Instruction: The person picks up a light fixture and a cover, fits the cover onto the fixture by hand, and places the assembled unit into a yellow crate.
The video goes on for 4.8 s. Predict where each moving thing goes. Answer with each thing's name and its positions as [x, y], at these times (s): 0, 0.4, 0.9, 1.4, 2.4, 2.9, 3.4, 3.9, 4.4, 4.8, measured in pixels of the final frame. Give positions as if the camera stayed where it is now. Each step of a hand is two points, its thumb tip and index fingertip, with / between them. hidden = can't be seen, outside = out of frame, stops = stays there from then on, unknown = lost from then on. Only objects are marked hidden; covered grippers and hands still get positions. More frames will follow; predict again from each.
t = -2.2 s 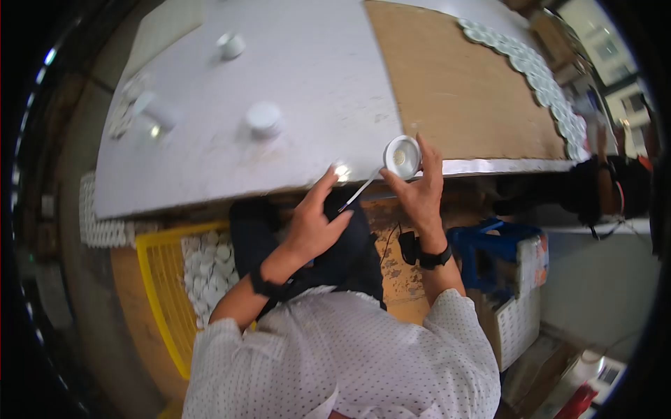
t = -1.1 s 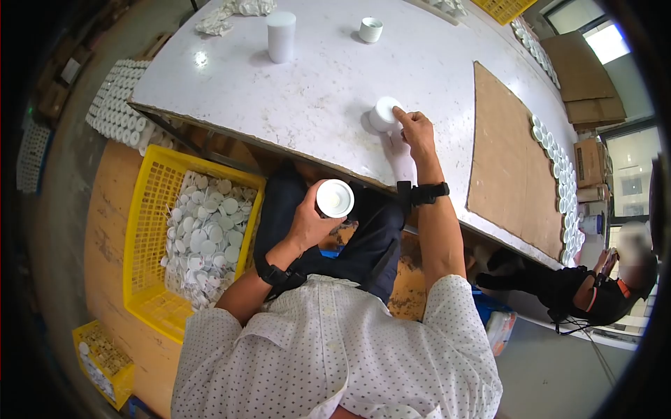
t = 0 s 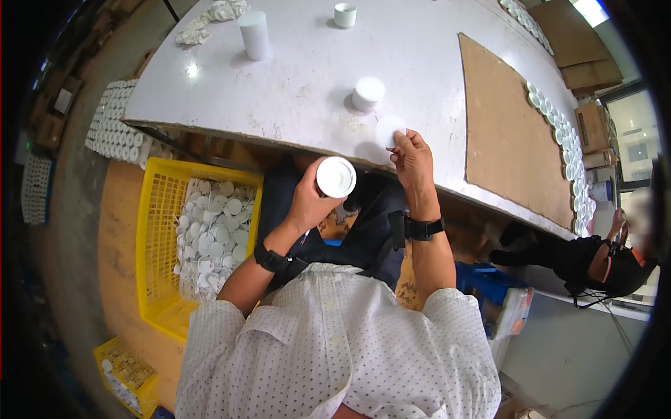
round white light fixture with wire: hidden hidden hidden hidden [551, 176] [538, 169] [506, 157] [501, 151] [359, 167] [328, 174]
thin white disc cover: [390, 132] [353, 173] [342, 177] [340, 182] hidden hidden hidden hidden hidden hidden
left hand: [344, 195]/[330, 160] [353, 197]/[340, 157] [346, 182]/[337, 159] [340, 187]/[338, 163] [184, 247]/[177, 241] [193, 256]/[190, 251] [199, 257]/[195, 253] [228, 221]/[225, 215] [356, 196]/[349, 156] [336, 190]/[326, 153]
right hand: [399, 133]/[399, 135] [364, 168]/[366, 172] [350, 172]/[357, 173] [345, 177]/[357, 180] [529, 181]/[530, 177] [514, 180]/[515, 174] [492, 178]/[505, 172] [492, 150]/[513, 149] [349, 185]/[368, 140] [320, 193]/[334, 150]

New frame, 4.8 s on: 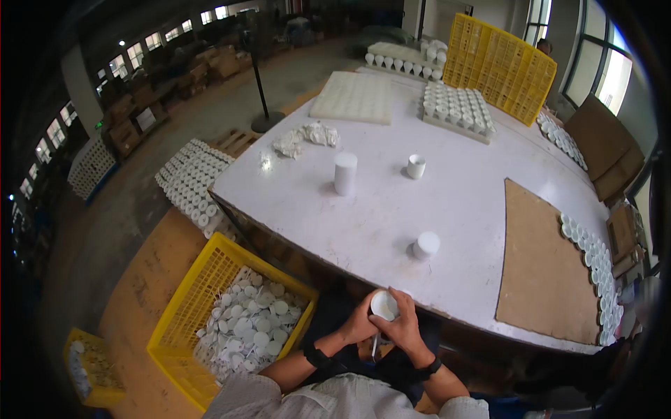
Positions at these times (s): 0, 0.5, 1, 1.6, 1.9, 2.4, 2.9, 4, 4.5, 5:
round white light fixture with wire: [384, 306] [374, 311] [368, 311] [392, 302] [398, 308] [394, 310] [357, 307] hidden hidden hidden
thin white disc cover: [428, 242] [429, 241] [439, 244] [424, 295] [399, 306] [395, 309] [357, 307] hidden hidden hidden
left hand: [387, 319]/[385, 289] [378, 326]/[376, 300] [375, 326]/[371, 303] [394, 320]/[393, 288] [403, 322]/[400, 292] [394, 316]/[397, 295] [355, 297]/[360, 293] [286, 336]/[288, 331] [274, 343]/[274, 339] [293, 338]/[291, 334]
right hand: [373, 319]/[393, 288] [438, 241]/[445, 249] [447, 242]/[445, 251] [432, 293]/[428, 291] [407, 305]/[408, 305] [401, 308]/[406, 309] [415, 307]/[417, 307] [502, 315]/[509, 310] [562, 311]/[564, 309] [557, 314]/[558, 311]

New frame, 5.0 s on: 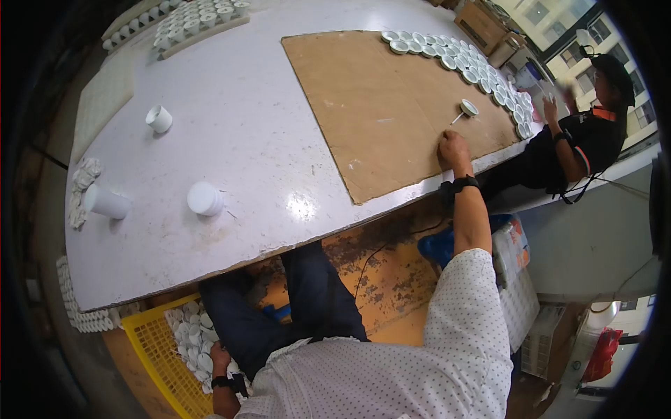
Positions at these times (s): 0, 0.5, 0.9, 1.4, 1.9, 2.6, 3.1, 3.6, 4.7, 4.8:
round white light fixture with wire: [469, 108] [468, 107] [433, 117] [316, 231] [235, 293] [217, 313] [218, 312] [216, 302] [222, 310] [223, 310]
thin white disc cover: [201, 198] [201, 198] [201, 198] [201, 198] [201, 198] [199, 197] [223, 206] [235, 262] [227, 301] [229, 302]
left hand: [228, 345]/[224, 343] [226, 359]/[223, 355] [203, 322]/[202, 317] [295, 286]/[278, 259] [263, 292]/[229, 269] [242, 310]/[213, 293] [242, 309]/[213, 290] [239, 304]/[213, 278] [231, 301]/[220, 282] [233, 301]/[222, 283]
right hand: [444, 139]/[444, 134] [449, 124]/[454, 129] [436, 155]/[438, 156] [336, 287]/[332, 283] [290, 304]/[287, 296] [208, 187]/[222, 186] [237, 196]/[238, 200] [251, 263]/[249, 255] [258, 304]/[234, 300] [260, 306]/[236, 301]

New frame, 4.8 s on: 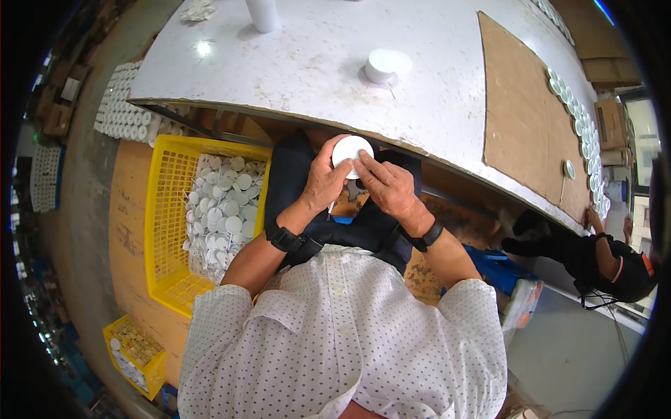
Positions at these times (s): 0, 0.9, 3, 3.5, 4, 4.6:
round white light fixture with wire: [352, 157] [337, 152] hidden hidden hidden hidden
round white light fixture with wire: [569, 169] [569, 169] hidden [406, 151] [332, 144] [309, 160]
thin white disc cover: [352, 156] [338, 151] hidden hidden hidden hidden
thin white disc cover: [395, 62] [395, 62] [395, 62] [395, 62] [395, 62] [409, 73]
left hand: [351, 160]/[349, 139] [343, 155]/[334, 134] unknown
right hand: [370, 182]/[360, 160] [445, 164]/[448, 151] unknown

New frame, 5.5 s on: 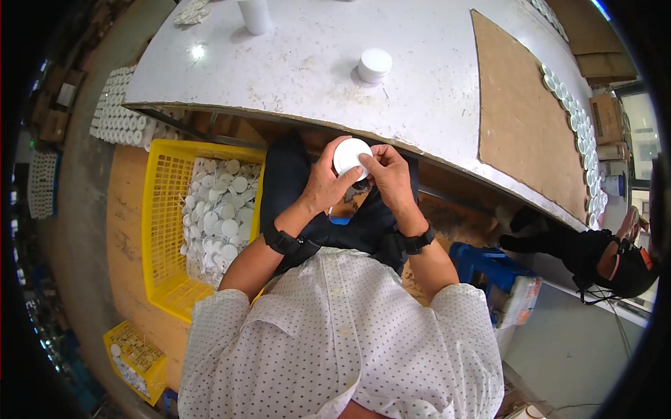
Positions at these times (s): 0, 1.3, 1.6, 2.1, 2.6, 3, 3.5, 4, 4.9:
round white light fixture with wire: [352, 159] [270, 164] [210, 202] hidden hidden hidden hidden hidden hidden
round white light fixture with wire: hidden [562, 157] [562, 157] [550, 161] [540, 166] [518, 174] [315, 152] [277, 152] [285, 162]
thin white disc cover: [352, 157] [270, 164] [210, 202] hidden hidden hidden hidden hidden hidden
thin white disc cover: [376, 60] [376, 60] [376, 60] [376, 60] [376, 60] [376, 60] [376, 60] [376, 60] [396, 78]
left hand: [361, 170]/[351, 139] [263, 158]/[268, 150] [207, 203]/[205, 194] [204, 225]/[202, 219] [271, 172]/[275, 163] [318, 186]/[324, 178] [367, 177]/[345, 132] [339, 175]/[317, 138] [334, 184]/[314, 149]
right hand: [362, 155]/[367, 155] [393, 152]/[395, 152] [514, 157]/[514, 157] [545, 181]/[547, 179] [531, 184]/[532, 184] [510, 190]/[510, 186] [370, 182]/[364, 164] [396, 89]/[403, 91] [405, 76]/[404, 80]

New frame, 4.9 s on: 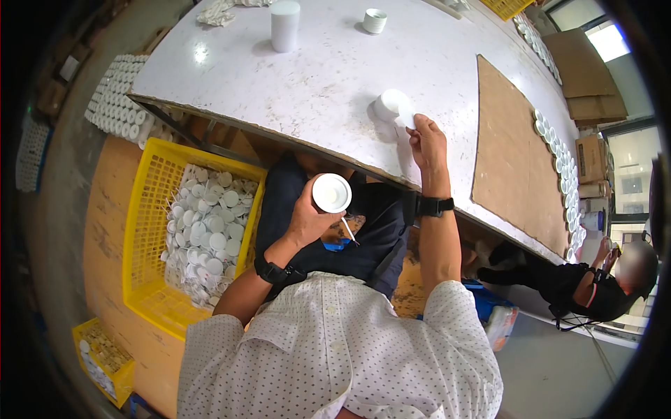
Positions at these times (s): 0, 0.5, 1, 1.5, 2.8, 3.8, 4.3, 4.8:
round white light fixture with wire: [331, 193] [365, 191] [378, 200] [372, 200] [201, 209] hidden hidden hidden
round white light fixture with wire: hidden hidden hidden hidden [543, 180] [537, 180] [509, 181] [388, 188]
thin white disc cover: [409, 117] [398, 163] [356, 190] [353, 191] [199, 210] hidden hidden hidden
left hand: [343, 211]/[327, 176] [356, 206]/[343, 166] [365, 203]/[355, 173] [355, 197]/[350, 172] [201, 216]/[190, 204] [228, 212]/[227, 205] [352, 207]/[357, 192] [388, 208]/[376, 164]
right hand: [417, 116]/[414, 119] [406, 164]/[402, 167] [369, 188]/[372, 190] [362, 190]/[368, 192] [439, 185]/[438, 187] [530, 201]/[532, 202] [490, 209]/[491, 216] [373, 227]/[381, 229]

